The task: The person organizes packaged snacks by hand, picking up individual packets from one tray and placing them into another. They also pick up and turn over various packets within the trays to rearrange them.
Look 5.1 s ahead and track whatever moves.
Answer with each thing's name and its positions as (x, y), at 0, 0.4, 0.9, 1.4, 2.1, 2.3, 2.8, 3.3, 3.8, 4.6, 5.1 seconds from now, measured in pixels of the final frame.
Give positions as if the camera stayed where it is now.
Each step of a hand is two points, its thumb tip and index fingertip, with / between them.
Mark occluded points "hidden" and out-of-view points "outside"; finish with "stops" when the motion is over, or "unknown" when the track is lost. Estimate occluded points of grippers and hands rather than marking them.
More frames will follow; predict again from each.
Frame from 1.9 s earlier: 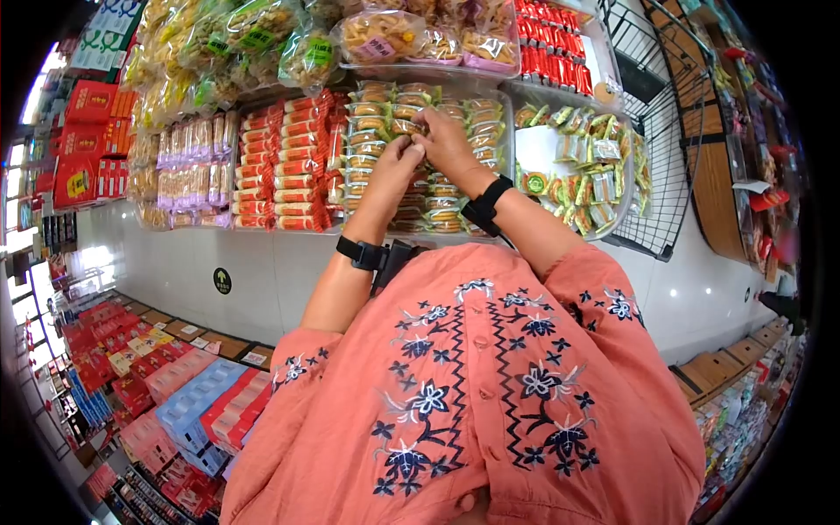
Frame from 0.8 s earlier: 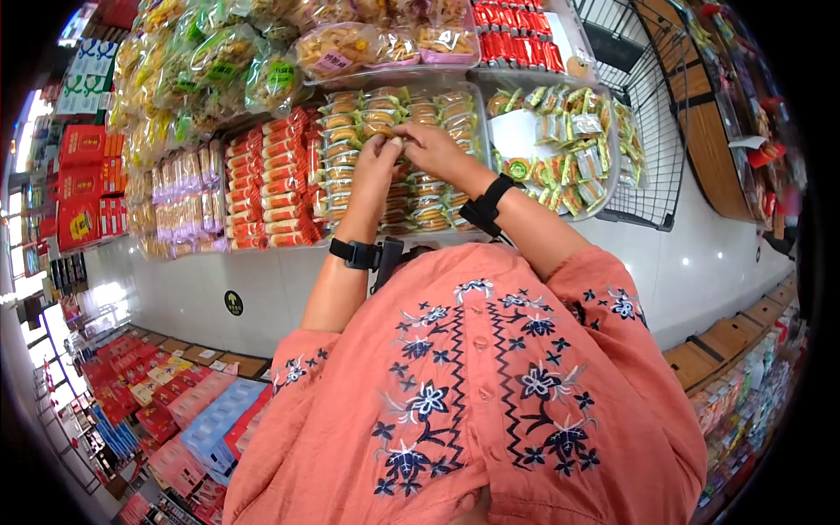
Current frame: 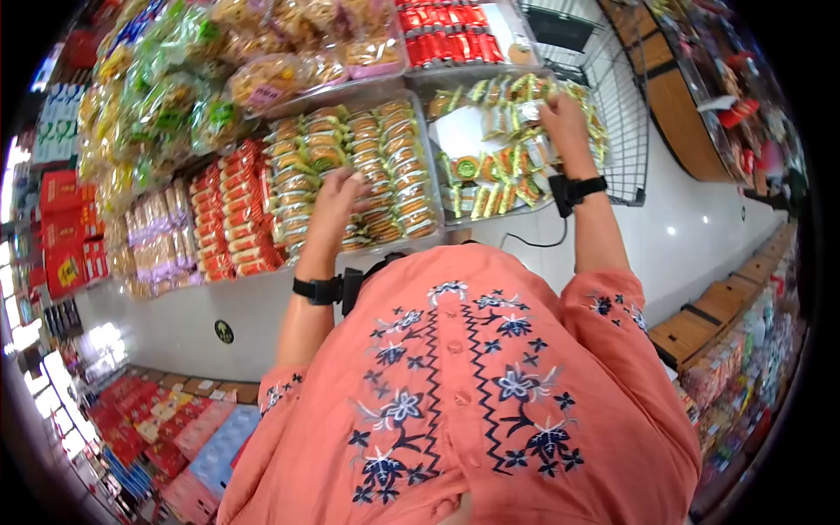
green-wrapped round pastry packet: (534, 113) (533, 111) (463, 116) (357, 157) (345, 162) (343, 163) (338, 169) (334, 161) (326, 169) (328, 176) (322, 165)
left hand: (360, 174)/(354, 168) (359, 181)/(358, 176) (360, 169)/(364, 163) (337, 162)/(356, 158) (312, 168)/(331, 170) (315, 170)/(326, 169) (319, 172)/(319, 158) (296, 178)/(298, 168) (329, 182)/(338, 180) (340, 192)/(344, 188) (335, 171)/(344, 176)
right hand: (542, 107)/(549, 105) (551, 119)/(554, 117) (482, 106)/(480, 104) (377, 139)/(359, 127) (350, 153)/(353, 162) (347, 153)/(348, 160) (343, 151)/(346, 145) (349, 153)/(351, 152) (343, 172)/(347, 169) (349, 180)/(349, 175) (339, 166)/(345, 160)

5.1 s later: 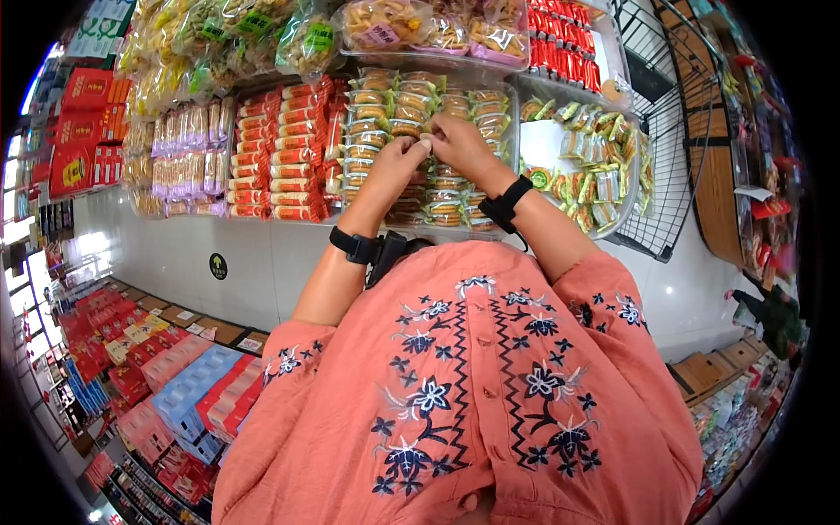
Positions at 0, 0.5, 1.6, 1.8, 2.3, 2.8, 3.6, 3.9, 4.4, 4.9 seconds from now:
green-wrapped round pastry packet: hidden hidden (632, 141) (581, 127) (500, 129) (469, 136) (407, 145) (404, 139) (405, 147) (405, 147)
left hand: (427, 141)/(428, 147) (434, 145)/(429, 155) (479, 154)/(469, 157) (501, 141)/(494, 143) (484, 125)/(486, 117) (456, 136)/(454, 131) (422, 167)/(426, 169) (416, 151)/(421, 155) (422, 151)/(423, 167) (417, 152)/(421, 166)
right hand: (428, 136)/(434, 132) (457, 137)/(461, 132) (642, 143)/(641, 148) (614, 132)/(610, 135) (540, 124)/(527, 122) (490, 139)/(489, 132) (425, 158)/(427, 139) (423, 151)/(422, 129) (464, 148)/(464, 130) (625, 174)/(627, 171)

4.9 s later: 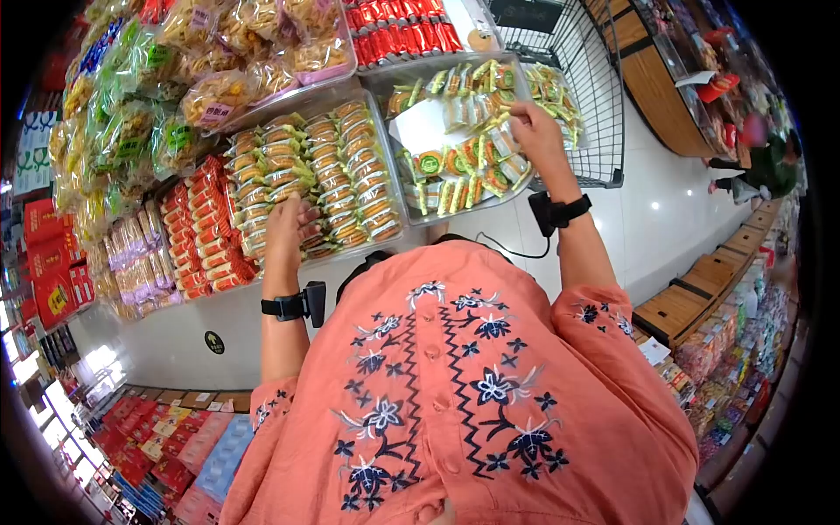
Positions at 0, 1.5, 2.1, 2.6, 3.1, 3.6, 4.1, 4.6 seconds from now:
green-wrapped round pastry packet: (505, 131) (418, 147) (309, 212) (312, 208) (311, 214) (288, 213) (280, 208) (286, 200)
left hand: (293, 194)/(303, 204) (330, 211)/(329, 184) (292, 227)/(304, 207) (290, 220)/(306, 211) (301, 232)/(287, 214) (281, 235)/(269, 221) (295, 228)/(283, 214) (296, 214)/(287, 204)
right hand: (511, 119)/(514, 114) (439, 144)/(431, 130) (324, 189)/(334, 205) (319, 195)/(328, 204) (329, 217)/(327, 190) (303, 215)/(301, 198) (295, 209)/(290, 193) (300, 207)/(297, 189)

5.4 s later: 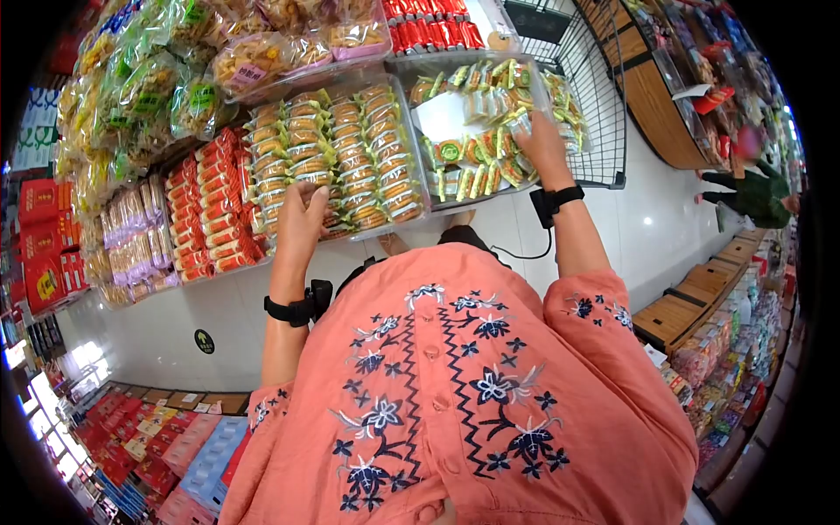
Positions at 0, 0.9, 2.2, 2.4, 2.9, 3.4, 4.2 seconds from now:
green-wrapped round pastry packet: (521, 126) (393, 144) (333, 178) (332, 178) (331, 186) (311, 189) (312, 187)
left hand: (324, 187)/(316, 187) (320, 187)/(314, 183) (315, 185)/(314, 181) (315, 186)/(312, 181) (311, 183)/(307, 181) (275, 206)/(273, 199) (317, 204)/(300, 190)
right hand: (519, 132)/(531, 119) (404, 125)/(393, 132) (336, 176)/(340, 171) (340, 184)/(342, 176) (349, 200)/(346, 179) (324, 196)/(320, 178) (322, 194)/(318, 178)

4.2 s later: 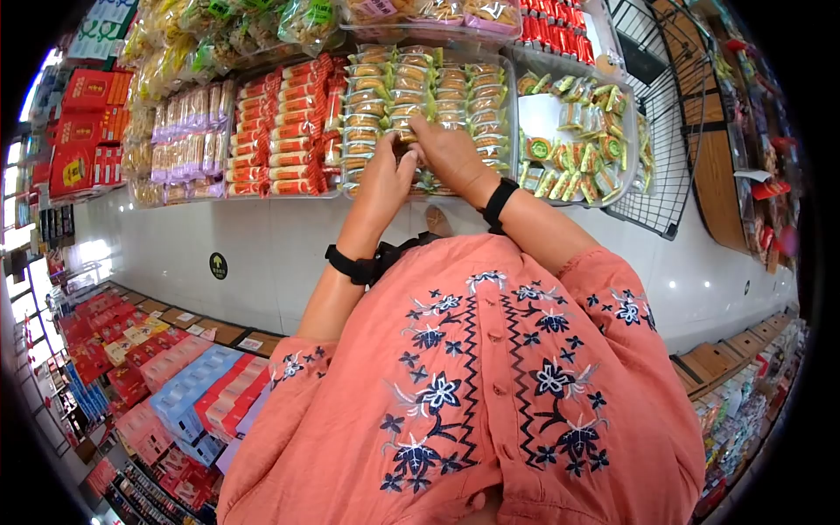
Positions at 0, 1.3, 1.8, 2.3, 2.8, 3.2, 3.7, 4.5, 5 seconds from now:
green-wrapped round pastry packet: hidden (581, 119) (556, 119) (484, 138) (442, 139) (429, 157) (402, 154) (408, 151) (408, 151)
left hand: (411, 153)/(393, 135) (413, 155)/(393, 140) (444, 156)/(436, 137) (487, 141)/(482, 130) (420, 127)/(443, 131) (396, 171)/(400, 172) (408, 168)/(404, 162) (412, 160)/(401, 152) (412, 164)/(400, 154)
right hand: (416, 146)/(419, 129) (582, 130)/(588, 128) (571, 120)/(572, 123) (521, 106)/(510, 119) (461, 141)/(456, 140) (444, 168)/(445, 148) (418, 163)/(418, 148) (498, 130)/(499, 125) (541, 149)/(539, 138)

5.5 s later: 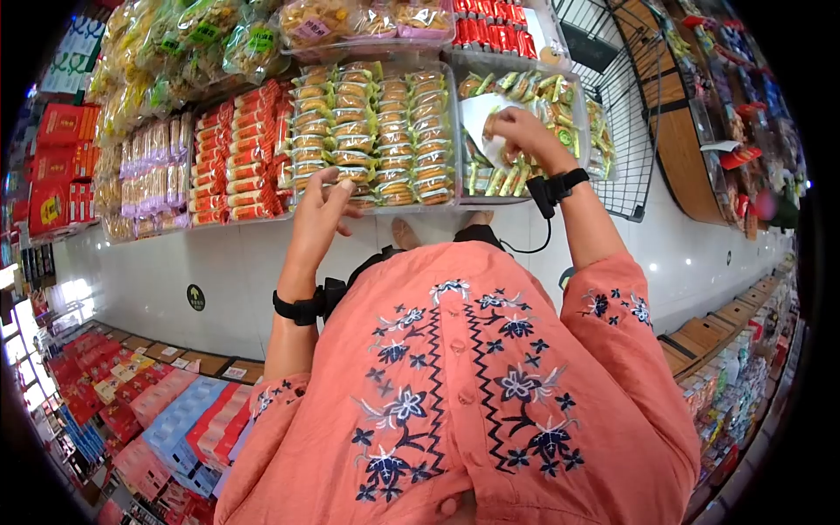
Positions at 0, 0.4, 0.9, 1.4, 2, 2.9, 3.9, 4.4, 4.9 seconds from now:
green-wrapped round pastry packet: (496, 144) (444, 125) (384, 161) (356, 184) (357, 205) (347, 193) (347, 179) (357, 183) (357, 183)
left hand: (347, 181)/(340, 171) (392, 147)/(391, 133) (397, 178)/(389, 140) (352, 186)/(357, 182) (362, 209)/(356, 191) (341, 211)/(340, 210) (336, 192)/(334, 172) (345, 192)/(339, 172) (349, 180)/(340, 161)
right hand: (488, 128)/(492, 129) (472, 113)/(445, 113) (397, 135)/(381, 135) (372, 185)/(374, 174) (371, 204)/(374, 194) (369, 194)/(365, 180) (358, 187)/(359, 169) (499, 143)/(501, 140) (521, 171)/(512, 163)

